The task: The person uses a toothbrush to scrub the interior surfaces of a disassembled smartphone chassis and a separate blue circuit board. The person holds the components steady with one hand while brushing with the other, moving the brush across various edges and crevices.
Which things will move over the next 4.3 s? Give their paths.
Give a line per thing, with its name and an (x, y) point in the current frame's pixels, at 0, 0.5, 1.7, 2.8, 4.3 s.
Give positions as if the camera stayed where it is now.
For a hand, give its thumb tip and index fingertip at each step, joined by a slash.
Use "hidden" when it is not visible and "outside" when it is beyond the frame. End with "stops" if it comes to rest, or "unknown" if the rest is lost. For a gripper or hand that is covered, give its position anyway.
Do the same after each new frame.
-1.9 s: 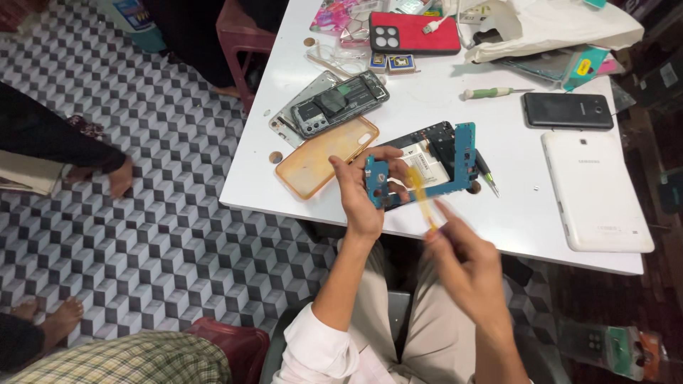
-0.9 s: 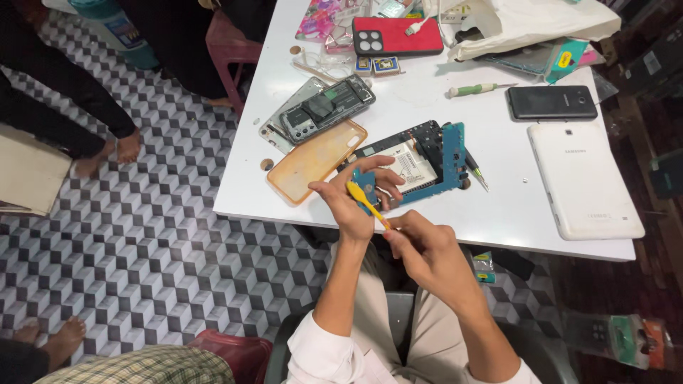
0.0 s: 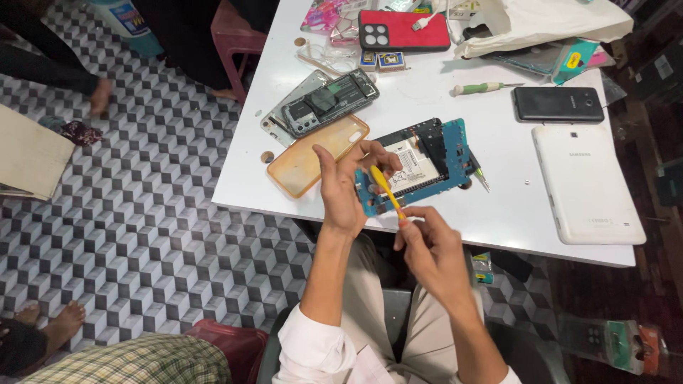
yellow and purple toothbrush: (397, 209) (407, 188) (500, 175) (477, 134) (546, 130)
blue circuit board: (427, 191) (432, 184) (441, 139) (440, 142) (426, 181)
left hand: (311, 149)/(382, 157) (324, 146)/(372, 143) (436, 173)/(435, 161) (417, 174)/(426, 162) (340, 163)/(370, 161)
right hand: (404, 224)/(401, 217) (375, 209)/(408, 174) (462, 161)/(467, 144) (474, 166)/(485, 145) (523, 159)/(532, 150)

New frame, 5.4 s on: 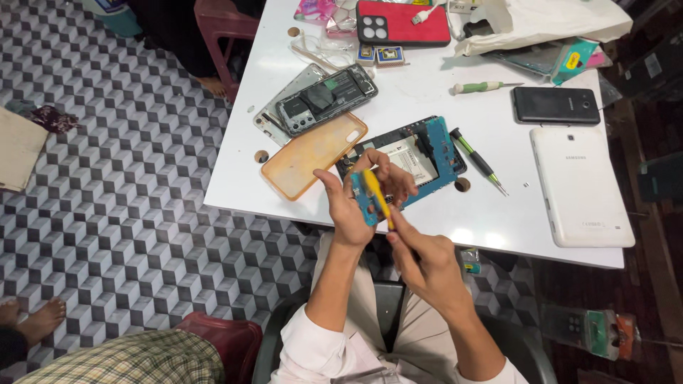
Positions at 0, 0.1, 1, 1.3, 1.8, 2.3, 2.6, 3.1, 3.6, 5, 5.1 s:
yellow and purple toothbrush: (385, 211) (383, 227) (385, 223) (387, 224) (386, 213) (378, 232) (389, 253) (390, 245) (389, 208) (373, 238) (391, 216)
left hand: (307, 173)/(381, 176) (310, 171)/(384, 175) (316, 177)/(398, 185) (317, 174)/(398, 181) (316, 177)/(398, 177) (301, 178)/(388, 173) (302, 179)/(387, 178) (309, 171)/(388, 176) (317, 163)/(390, 169) (309, 161)/(400, 159) (309, 164)/(401, 164)
right hand: (395, 240)/(392, 210) (388, 247)/(381, 215) (393, 246)/(392, 217) (392, 244)/(391, 215) (392, 241)/(390, 212) (386, 258)/(383, 231) (392, 271)/(389, 245) (394, 264)/(392, 237) (392, 247)/(395, 216) (379, 260)/(378, 226) (394, 254)/(395, 228)

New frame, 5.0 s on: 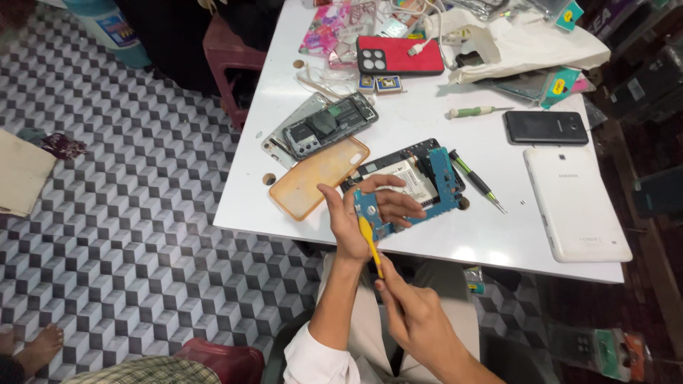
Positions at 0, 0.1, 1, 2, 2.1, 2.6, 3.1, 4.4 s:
yellow and purple toothbrush: (377, 259) (393, 237) (379, 218) (381, 250) (374, 237) (387, 242) (378, 244) (376, 261)
blue circuit board: (434, 210) (434, 212) (435, 211) (431, 212) (430, 212) (429, 211) (431, 212) (419, 211)
left hand: (314, 186)/(400, 182) (315, 189)/(401, 187) (317, 189)/(407, 185) (316, 191)/(408, 189) (317, 191)/(408, 190) (317, 192)/(408, 191) (314, 191)/(408, 192) (299, 176)/(351, 209)
right hand: (382, 280)/(381, 248) (396, 275)/(397, 249) (386, 255)/(387, 222) (387, 277)/(385, 246) (382, 268)/(381, 239) (392, 271)/(393, 244) (385, 274)/(385, 245) (382, 282)/(381, 257)

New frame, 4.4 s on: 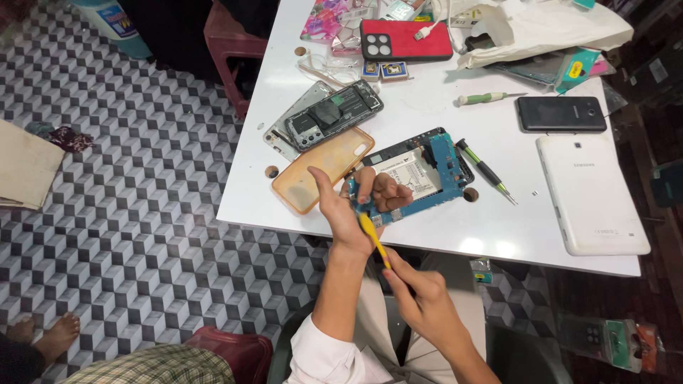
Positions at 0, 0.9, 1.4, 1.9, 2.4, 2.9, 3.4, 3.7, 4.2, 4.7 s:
yellow and purple toothbrush: (382, 253) (387, 258) (386, 219) (384, 215) (387, 217) (380, 215) (390, 225) (387, 231) (416, 223) (389, 218)
left hand: (302, 167)/(355, 201) (353, 168)/(377, 187) (351, 172)/(393, 170) (355, 168)/(397, 163) (356, 173)/(398, 161) (349, 169)/(397, 153) (351, 177)/(387, 138) (349, 173)/(383, 135) (359, 168)/(366, 193) (321, 159)/(386, 153)
right hand: (388, 274)/(387, 249) (393, 276)/(396, 251) (393, 250)/(394, 229) (389, 244)/(396, 249) (390, 243)/(390, 249) (389, 239)/(388, 251) (396, 247)/(399, 256) (393, 255)/(394, 261) (390, 239)/(415, 225) (386, 237)/(388, 224)

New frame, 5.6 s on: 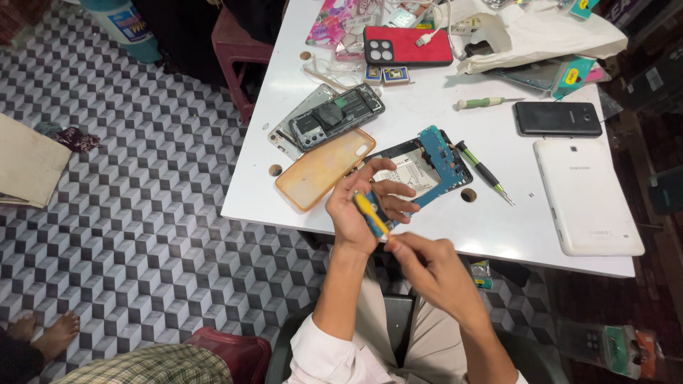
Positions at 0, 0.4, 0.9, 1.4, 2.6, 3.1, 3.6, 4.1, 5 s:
yellow and purple toothbrush: (383, 229) (390, 233) (381, 223) (378, 228) (417, 244) (411, 253) (406, 265) (405, 262) (421, 247)
left hand: (350, 165)/(394, 162) (358, 176)/(395, 170) (327, 163)/(409, 176) (338, 159)/(393, 188) (338, 160)/(360, 196) (344, 156)/(357, 198) (363, 167)/(358, 202) stops
right hand: (394, 245)/(387, 247) (402, 248)/(392, 248) (393, 245)/(388, 238) (388, 249)/(384, 245) (418, 265)/(414, 267) (419, 269)/(413, 266) (413, 273)/(410, 275) (414, 272)/(410, 272) (424, 269)/(416, 273)

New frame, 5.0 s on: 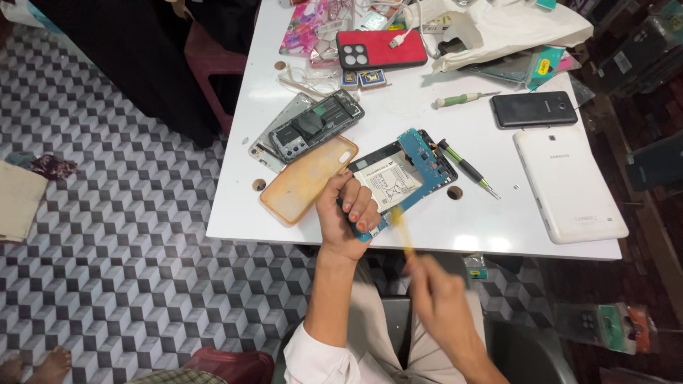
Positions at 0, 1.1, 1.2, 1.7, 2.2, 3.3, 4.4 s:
yellow and purple toothbrush: (408, 246) (442, 216) (446, 216) (429, 229) (379, 219) (372, 223) (373, 215)
blue circuit board: (411, 199) (430, 212) (432, 212) (420, 216) (411, 204) (410, 207) (411, 216)
left hand: (343, 171)/(340, 207) (332, 173)/(379, 185) (339, 184)/(388, 185) (339, 179)/(371, 197) (335, 180)/(371, 195) (331, 177)/(373, 192) (334, 178)/(379, 196)
right hand: (411, 268)/(405, 273) (423, 225)/(458, 205) (425, 221)/(461, 204) (421, 240)/(430, 229) (386, 243)/(382, 220) (383, 244)/(376, 219) (380, 250)/(376, 220)

